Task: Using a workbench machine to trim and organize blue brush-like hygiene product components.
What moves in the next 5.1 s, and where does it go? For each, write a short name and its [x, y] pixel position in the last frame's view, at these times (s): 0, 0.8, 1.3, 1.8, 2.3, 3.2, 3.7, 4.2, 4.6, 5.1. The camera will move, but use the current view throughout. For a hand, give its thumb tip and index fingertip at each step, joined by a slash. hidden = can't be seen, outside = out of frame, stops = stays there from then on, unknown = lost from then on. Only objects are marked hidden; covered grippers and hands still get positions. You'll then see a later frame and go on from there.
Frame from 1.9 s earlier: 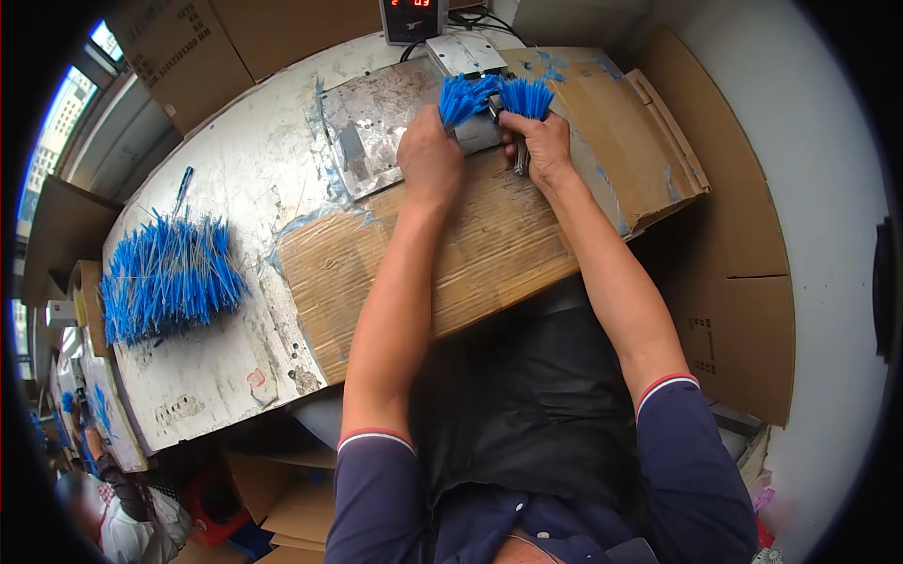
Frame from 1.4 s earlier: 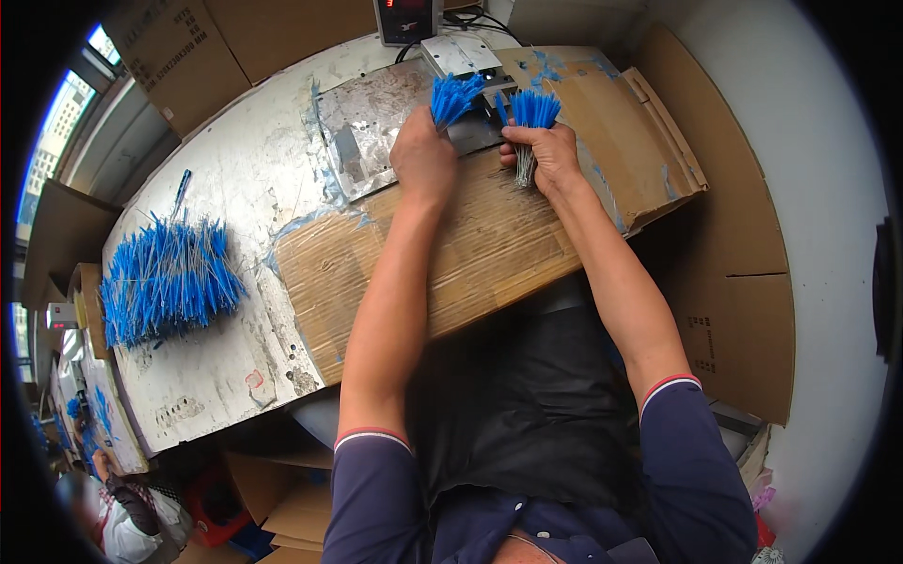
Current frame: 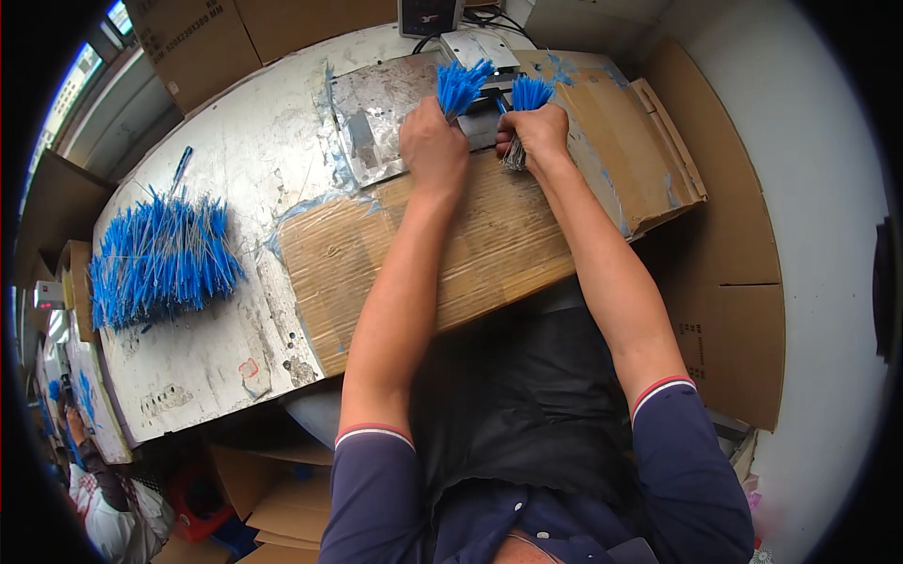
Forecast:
bunch of blue-tipped wire brushes: [456, 94] [473, 101] [450, 92] [463, 96] [470, 99] [452, 93] [470, 98] [478, 103] [454, 94] [471, 99]
bunch of blue-tipped wire brushes: [525, 117] [531, 131] [532, 123] [533, 123] [535, 129] [529, 115] [535, 122] [537, 133] [529, 122] [528, 118]

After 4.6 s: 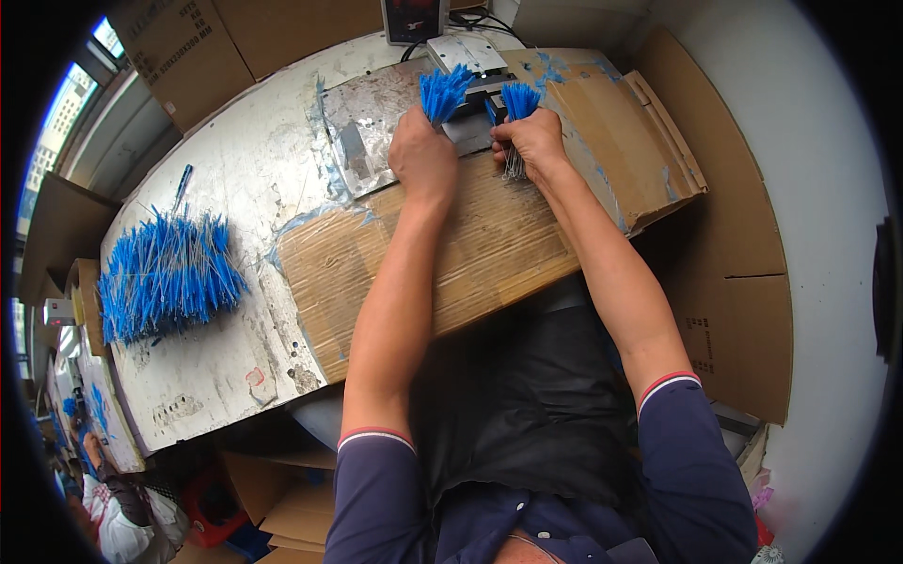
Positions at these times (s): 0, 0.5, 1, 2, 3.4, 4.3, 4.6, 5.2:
bunch of blue-tipped wire brushes: [440, 100] [457, 104] [461, 106] [440, 96] [438, 96] [466, 104] [444, 98] [454, 100]
left hand: [431, 126]/[428, 119] [439, 124]/[437, 118] [445, 126]/[441, 120] [446, 111]/[435, 109] [434, 121]/[429, 111] [446, 126]/[446, 117] [431, 125]/[429, 120] [439, 125]/[435, 118]

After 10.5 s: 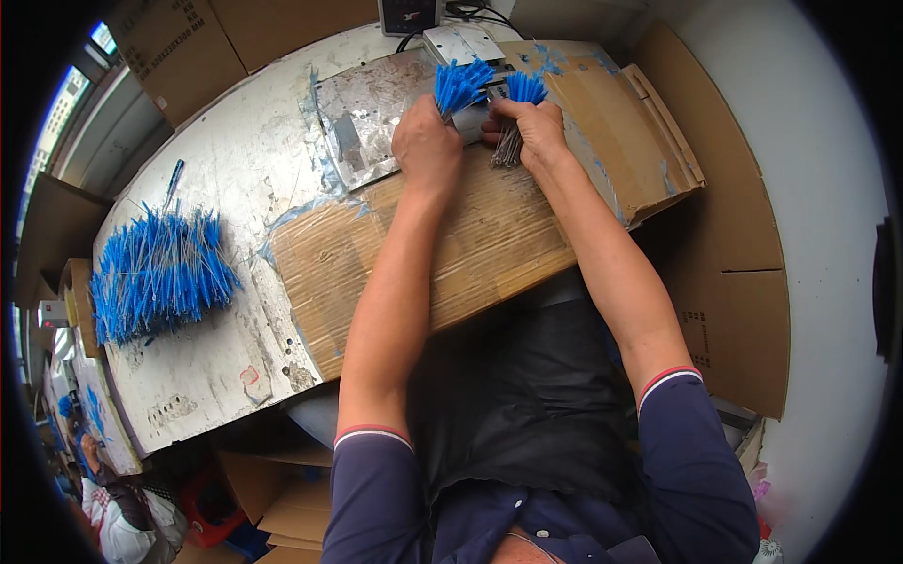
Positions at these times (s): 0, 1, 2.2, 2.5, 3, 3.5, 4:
bunch of blue-tipped wire brushes: [456, 92] [443, 89] [458, 93] [471, 96] [427, 86] [432, 87] [455, 92]
bunch of blue-tipped wire brushes: [518, 113] [521, 120] [526, 122] [537, 126] [518, 118] stops
left hand: [438, 119]/[436, 111] [430, 121]/[430, 113] [441, 117]/[437, 109] [445, 118]/[444, 109] [425, 116]/[418, 110] [425, 118]/[423, 108] [436, 119]/[437, 111]
right hand: [493, 105]/[497, 109] [495, 118]/[501, 118] [503, 112]/[508, 112] [511, 120]/[518, 119] [493, 118]/[501, 119] [494, 114]/[498, 115] [493, 107]/[497, 109]

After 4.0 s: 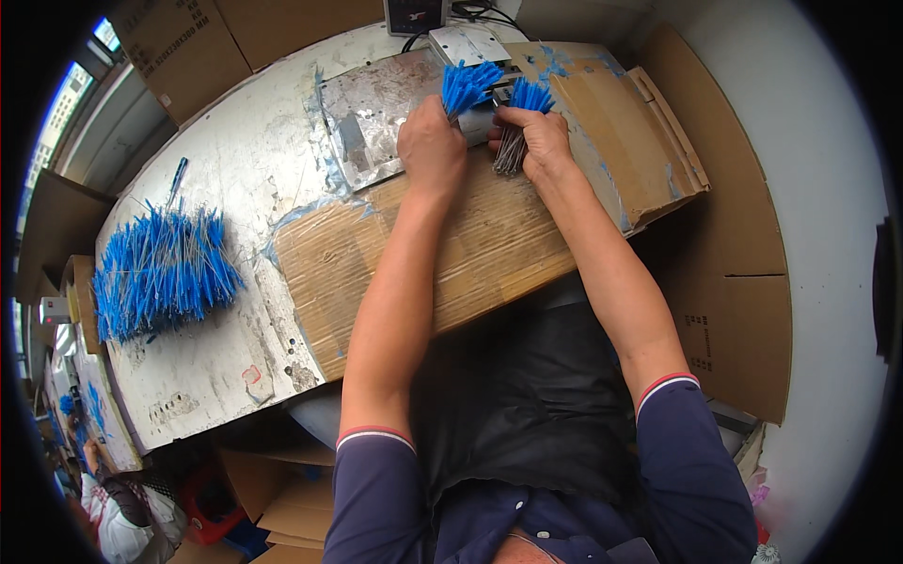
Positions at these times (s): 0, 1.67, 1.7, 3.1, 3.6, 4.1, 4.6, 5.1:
bunch of blue-tipped wire brushes: [461, 93] [455, 93] [456, 92] [448, 91] [464, 93] [472, 97] [441, 88] [460, 91]

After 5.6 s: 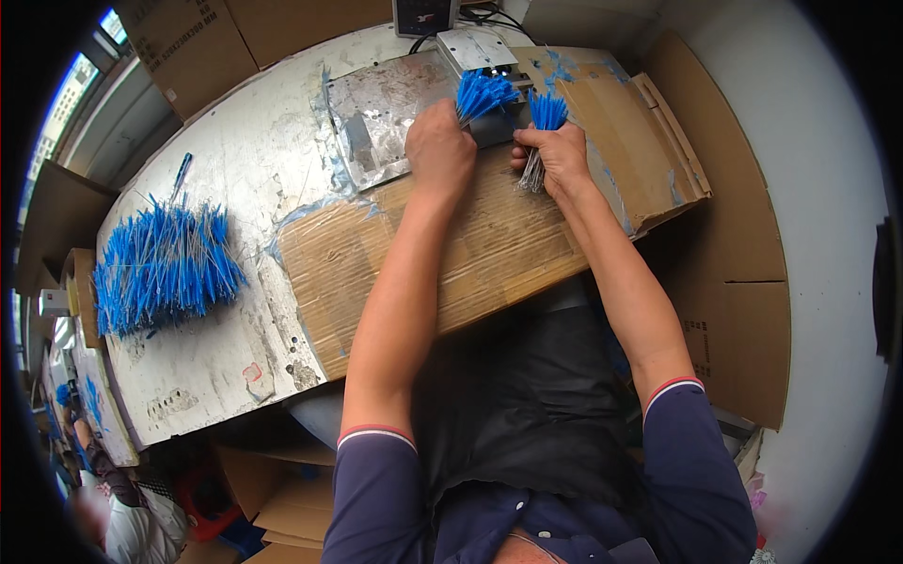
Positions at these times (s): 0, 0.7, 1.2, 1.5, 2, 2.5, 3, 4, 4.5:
bunch of blue-tipped wire brushes: [478, 99] [443, 91] [466, 95] [468, 96] [472, 98] [463, 88] [457, 87] [470, 93] [481, 100]
bunch of blue-tipped wire brushes: [542, 134] [526, 122] [534, 122] [534, 128] [535, 133] [513, 140] [523, 138] [536, 130] [541, 137]
left hand: [458, 121]/[453, 114] [439, 119]/[435, 113] [448, 123]/[446, 112] unknown
right hand: [517, 130]/[526, 129] [505, 121]/[512, 121] [513, 110]/[513, 113] [516, 115]/[519, 115] [516, 122]/[520, 123] [487, 137]/[492, 130] [498, 135]/[504, 129] [507, 120]/[516, 117] [516, 132]/[526, 129]

